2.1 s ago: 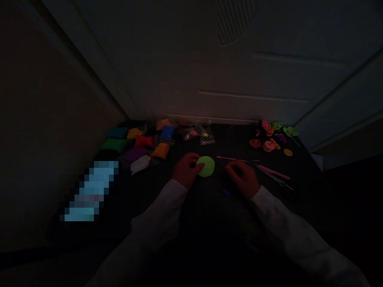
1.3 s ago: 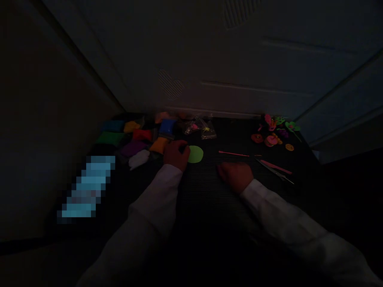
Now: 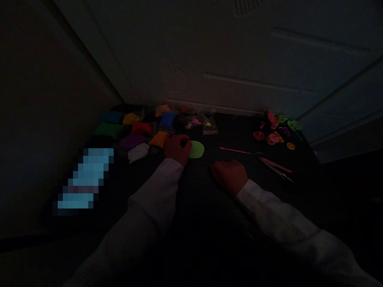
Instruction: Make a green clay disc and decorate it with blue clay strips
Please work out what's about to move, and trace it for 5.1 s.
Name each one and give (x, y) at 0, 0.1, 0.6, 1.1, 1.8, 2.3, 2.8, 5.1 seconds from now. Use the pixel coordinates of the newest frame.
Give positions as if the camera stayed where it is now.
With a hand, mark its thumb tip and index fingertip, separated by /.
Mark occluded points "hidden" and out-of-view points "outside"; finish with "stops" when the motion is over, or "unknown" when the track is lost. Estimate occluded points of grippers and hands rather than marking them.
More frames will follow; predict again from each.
left hand: (189, 142)/(189, 139) (189, 142)/(189, 139) (189, 142)/(189, 139) (189, 141)/(189, 139) (190, 142)/(189, 139) (190, 142)/(189, 139) (190, 142)/(189, 139) (221, 173)/(222, 168)
right hand: (213, 169)/(216, 172) (208, 176)/(211, 179) (211, 166)/(216, 169) (209, 168)/(214, 170) (205, 170)/(211, 173) (210, 163)/(216, 165) (207, 166)/(214, 168) (251, 166)/(247, 160)

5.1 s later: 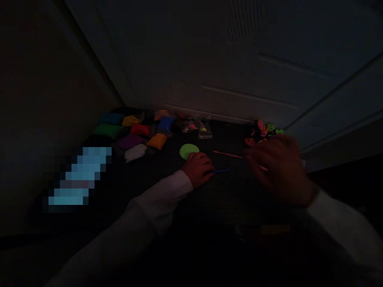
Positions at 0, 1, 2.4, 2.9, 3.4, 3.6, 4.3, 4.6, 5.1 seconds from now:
green clay disc: (189, 151) (189, 151) (189, 151) (189, 151) (189, 151) (189, 151) (189, 151) (199, 158) (199, 159)
blue clay strip: (221, 171) hidden hidden hidden (211, 176) (211, 176) (217, 175) (213, 157) (198, 157)
left hand: (213, 175)/(215, 171) (194, 148)/(197, 146) (191, 147)/(194, 145) (185, 144)/(188, 142) (180, 141)/(184, 139) (180, 142)/(183, 139) (189, 151)/(188, 141) (194, 155)/(191, 147) (189, 155)/(193, 149)
right hand: (240, 166)/(237, 161) (200, 155)/(205, 155) (199, 147)/(203, 148) (204, 142)/(208, 144) (207, 143)/(210, 145) (208, 146)/(211, 147) (226, 177)/(223, 174) (220, 164)/(218, 164) (204, 161)/(203, 162)

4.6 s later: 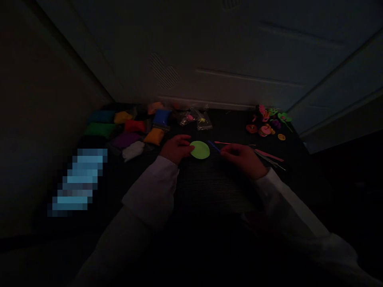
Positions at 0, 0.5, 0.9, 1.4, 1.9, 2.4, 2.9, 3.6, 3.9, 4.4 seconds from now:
blue clay strip: (215, 147) (199, 149) (198, 150) (198, 149) (216, 160) (226, 163) (229, 163) (229, 163) hidden hidden
pink clay knife tool: (269, 155) (269, 155) (269, 155) (269, 155) (269, 155) (268, 149) (267, 143) hidden hidden hidden
left hand: (195, 147)/(191, 139) (190, 147)/(193, 142) (191, 147)/(194, 144) (192, 147)/(194, 142) (214, 164)/(215, 152) (222, 166)/(219, 164) (226, 165)/(223, 162) stops
right hand: (222, 155)/(220, 155) (205, 153)/(205, 154) (204, 153)/(204, 154) (205, 154)/(204, 153) (225, 164)/(222, 162) (259, 153)/(259, 151) (265, 152)/(268, 152) (234, 170)/(236, 172) stops

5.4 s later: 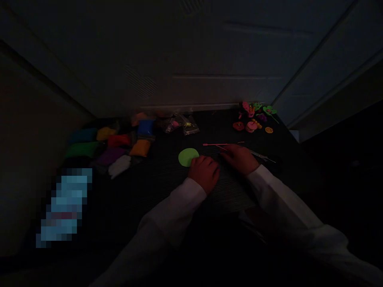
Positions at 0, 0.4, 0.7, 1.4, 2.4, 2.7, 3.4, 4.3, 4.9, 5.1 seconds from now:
blue clay strip: hidden (214, 171) (215, 171) (210, 176) (209, 176) (209, 176) (213, 177) (210, 177) stops
pink clay knife tool: (223, 148) (242, 139) (255, 144) (259, 148) stops
left hand: (219, 170)/(218, 168) (208, 174)/(207, 167) (204, 177)/(205, 173) (201, 180)/(202, 177) (202, 181)/(203, 177) (202, 181)/(203, 177) (206, 181)/(207, 177) (205, 181)/(205, 179) (200, 183)/(201, 180) (201, 183)/(201, 180)
right hand: (222, 154)/(220, 152) (244, 145)/(241, 138) (259, 148)/(258, 141) (223, 188)/(217, 174) (220, 189)/(215, 175) (218, 190)/(213, 176) (216, 191)/(211, 177) (214, 192)/(209, 176) (211, 195)/(205, 178) (208, 196)/(203, 180)

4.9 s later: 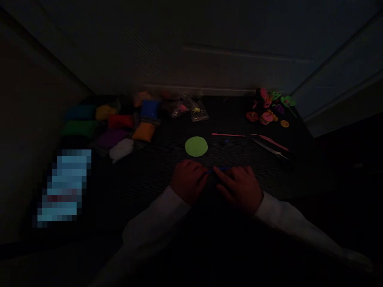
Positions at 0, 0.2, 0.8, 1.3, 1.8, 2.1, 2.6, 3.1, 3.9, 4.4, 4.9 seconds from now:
blue clay strip: (218, 169) (217, 170) (214, 171) (213, 171) (207, 172) (209, 172) (211, 171) (208, 171) (211, 50) (197, 68) (214, 67)
left hand: (207, 175)/(208, 172) (207, 175)/(207, 171) (204, 176)/(204, 172) (201, 176)/(202, 171) (196, 171)/(197, 168) (196, 170)/(195, 170) (203, 174)/(203, 170) (201, 173)/(202, 169) (210, 51)/(203, 26) (181, 77)/(181, 37) (194, 70)/(202, 62)
right hand: (217, 188)/(212, 170) (215, 189)/(210, 172) (212, 189)/(208, 172) (209, 191)/(205, 174) (216, 173)/(213, 168) (208, 161)/(217, 163) (218, 178)/(213, 166) (216, 174)/(213, 170) (221, 85)/(219, 80) (221, 87)/(214, 74) (236, 84)/(228, 63)

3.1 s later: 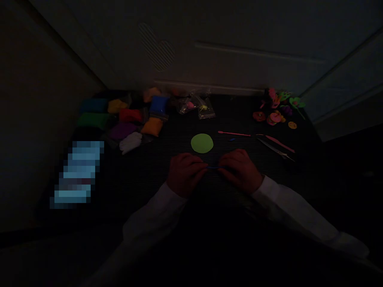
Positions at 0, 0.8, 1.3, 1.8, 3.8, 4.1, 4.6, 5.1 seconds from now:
blue clay strip: (213, 167) (230, 44) (213, 63) (230, 62) (238, 66) (230, 72) (220, 79) (212, 84)
left hand: (206, 170)/(207, 166) (230, 45)/(223, 21) (197, 71)/(200, 32) (211, 64)/(220, 57) (224, 83)/(231, 67) unknown
right hand: (221, 171)/(218, 167) (237, 79)/(234, 75) (235, 83)/(228, 69) (249, 80)/(243, 58) unknown

